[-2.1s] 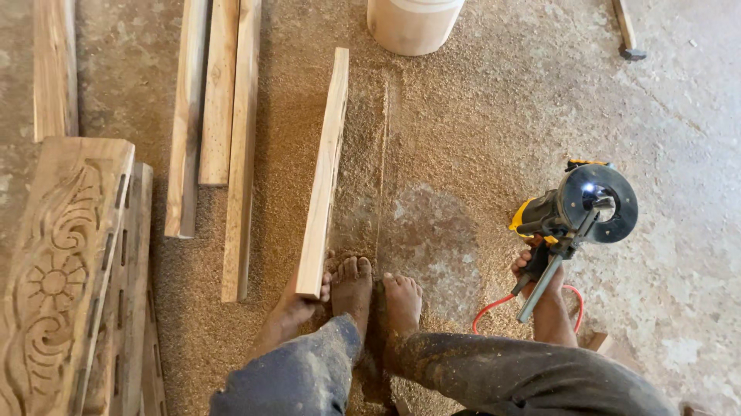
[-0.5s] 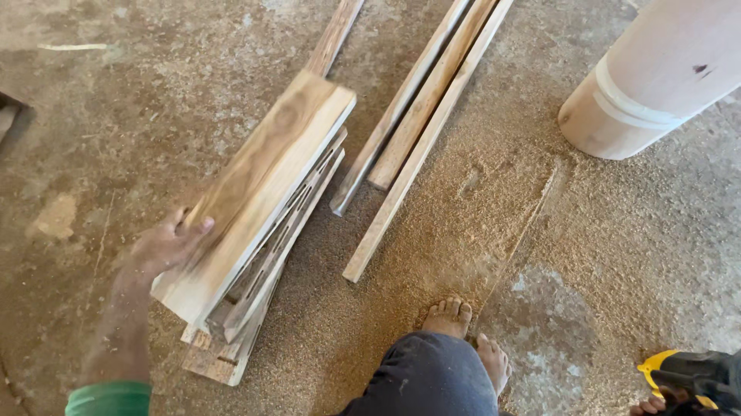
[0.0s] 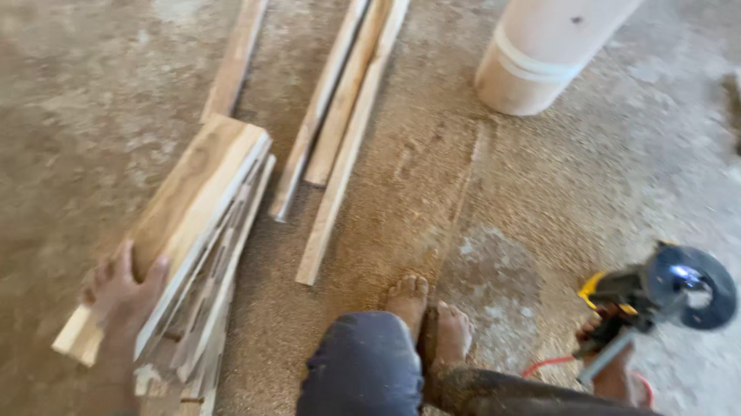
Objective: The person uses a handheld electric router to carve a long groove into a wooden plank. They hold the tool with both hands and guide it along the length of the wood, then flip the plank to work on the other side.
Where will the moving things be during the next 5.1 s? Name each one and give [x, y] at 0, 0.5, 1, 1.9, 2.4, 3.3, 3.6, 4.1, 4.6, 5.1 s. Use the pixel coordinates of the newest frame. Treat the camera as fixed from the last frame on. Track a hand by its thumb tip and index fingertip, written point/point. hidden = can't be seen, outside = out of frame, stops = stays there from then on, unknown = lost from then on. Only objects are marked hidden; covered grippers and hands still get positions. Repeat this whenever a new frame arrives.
light wooden plank with floral carving: [171, 237] hidden hidden hidden [296, 186] stops
dark brown wooden plank with slots: outside outside outside outside [607, 203] [494, 211] [490, 211] [486, 222] stops
left hand: [168, 258]/[123, 235] [430, 309]/[419, 268] [453, 341]/[445, 298] [362, 207]/[330, 152] [529, 276]/[523, 240] [459, 278]/[461, 275] [455, 285]/[455, 278] [453, 298]/[451, 285] [453, 293]/[451, 285] [421, 261]/[416, 255]
right hand: [616, 316]/[598, 308] outside outside outside [597, 201]/[588, 186] [459, 257]/[489, 229] [453, 262]/[484, 235] [449, 274]/[482, 252] [449, 269]/[477, 248] [458, 271]/[478, 251]

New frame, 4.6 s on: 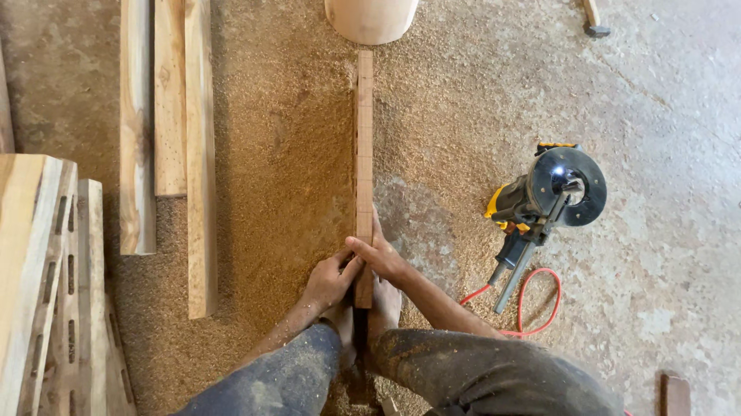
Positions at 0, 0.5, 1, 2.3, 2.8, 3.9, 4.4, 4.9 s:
yellow and black electric router: [543, 199] [543, 199] [543, 199] [509, 207] [418, 233] [380, 232] [374, 236] [366, 233]
left hand: [361, 257]/[359, 247] [317, 237]/[313, 229] [201, 185]/[180, 170] [265, 234]/[255, 212] [340, 205]/[339, 184] [307, 209]/[310, 206] [303, 211]/[306, 214] [298, 209]/[301, 215]
right hand: [346, 237]/[372, 201] [357, 235]/[375, 203] [498, 192]/[495, 173] [501, 266]/[490, 262] [465, 263]/[475, 259] [414, 257]/[424, 236] [407, 275]/[420, 238] [398, 281]/[419, 242]

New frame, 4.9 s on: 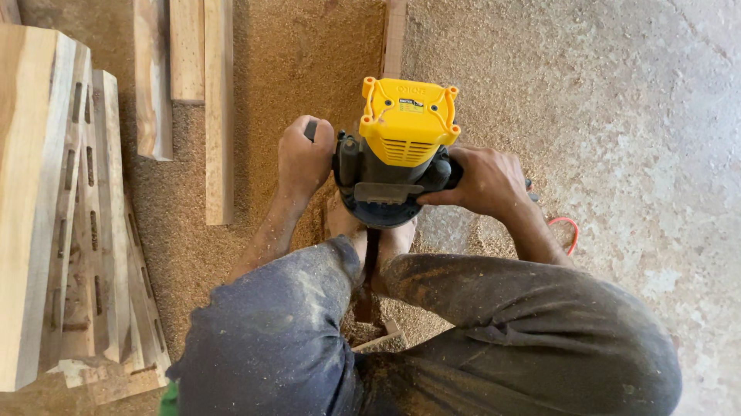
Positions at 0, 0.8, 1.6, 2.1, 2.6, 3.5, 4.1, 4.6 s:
yellow and black electric router: [394, 153] [399, 160] [396, 166] [396, 187] [399, 174] [400, 159] [399, 165] [395, 183]
left hand: [323, 122]/[325, 131] [328, 126]/[329, 134] [326, 134]/[327, 140] [328, 148]/[328, 150] [331, 134]/[331, 141] [330, 125]/[331, 134] [328, 128]/[330, 136] [327, 141]/[329, 148]
right hand: [420, 206]/[445, 171] [438, 188]/[448, 162] [439, 177]/[455, 182] [443, 188]/[454, 188] [444, 187]/[454, 186] [441, 187]/[452, 177] [441, 188]/[452, 181] [442, 191]/[452, 191]

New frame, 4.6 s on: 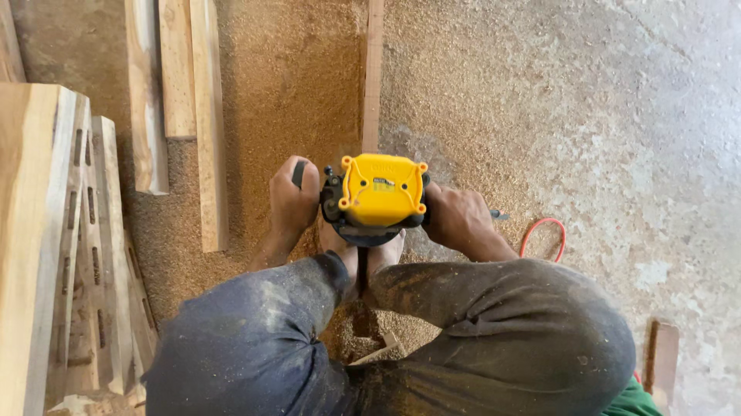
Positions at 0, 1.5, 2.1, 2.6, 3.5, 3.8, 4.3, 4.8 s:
yellow and black electric router: [376, 199] [376, 187] [376, 177] [376, 178] [378, 188] [381, 156] stops
left hand: [310, 165]/[313, 170] [311, 152]/[314, 157] [313, 144]/[314, 153] [313, 142]/[315, 151] [314, 147]/[316, 151] [317, 123]/[317, 131] stops
right hand: [423, 203]/[433, 202] [422, 197]/[432, 195] [422, 192]/[435, 190] [422, 192]/[434, 190] [423, 195]/[432, 188] [425, 182]/[436, 177] stops

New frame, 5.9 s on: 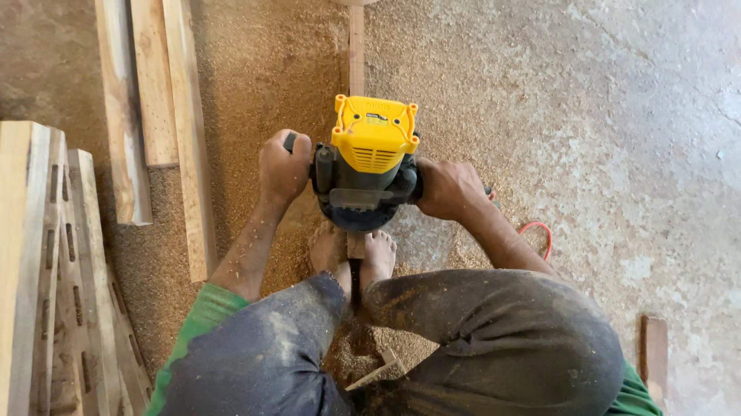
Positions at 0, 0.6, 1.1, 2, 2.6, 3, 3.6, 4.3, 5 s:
yellow and black electric router: [368, 162] [369, 162] [369, 157] [369, 170] [370, 168] [370, 180] [368, 199] [366, 226] [368, 144]
left hand: [301, 138]/[302, 148] [302, 135]/[303, 143] [301, 134]/[303, 145] [302, 140]/[304, 148] [302, 138]/[305, 145] [303, 146]/[305, 150] [303, 169]/[304, 171] [300, 194]/[301, 197] [301, 124]/[302, 137]
right hand: [412, 189]/[421, 182] [409, 185]/[418, 177] [408, 185]/[421, 178] [409, 188]/[421, 182] [413, 187]/[421, 178] [411, 190]/[418, 181] [409, 205]/[419, 204] [413, 223]/[415, 220] [401, 177]/[417, 161]

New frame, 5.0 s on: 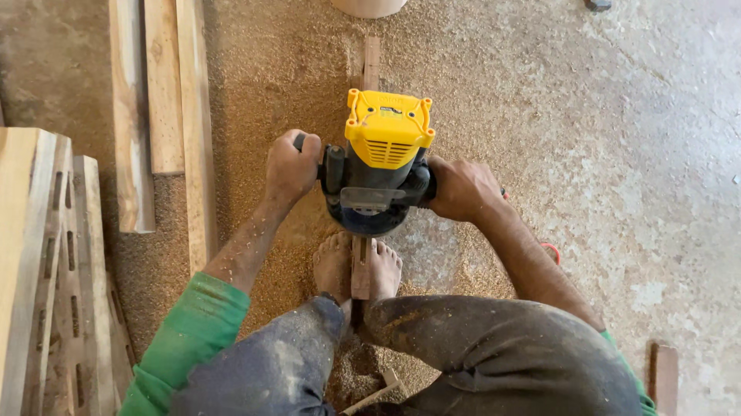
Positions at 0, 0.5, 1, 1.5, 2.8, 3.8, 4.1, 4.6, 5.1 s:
yellow and black electric router: [379, 159] [378, 164] [377, 166] [378, 172] [376, 219] [376, 193] [377, 189] [376, 192] [375, 202]
left hand: [311, 138]/[311, 150] [311, 138]/[312, 147] [311, 138]/[311, 146] [311, 144]/[312, 151] [309, 185]/[310, 190] [308, 164]/[309, 172] [308, 163]/[311, 172] [308, 165]/[311, 171] [308, 172]/[311, 178]
right hand: [411, 195]/[428, 179] [416, 193]/[428, 181] [417, 188]/[433, 184] [418, 190]/[432, 187] [423, 226]/[428, 212] [417, 219]/[426, 207] stops

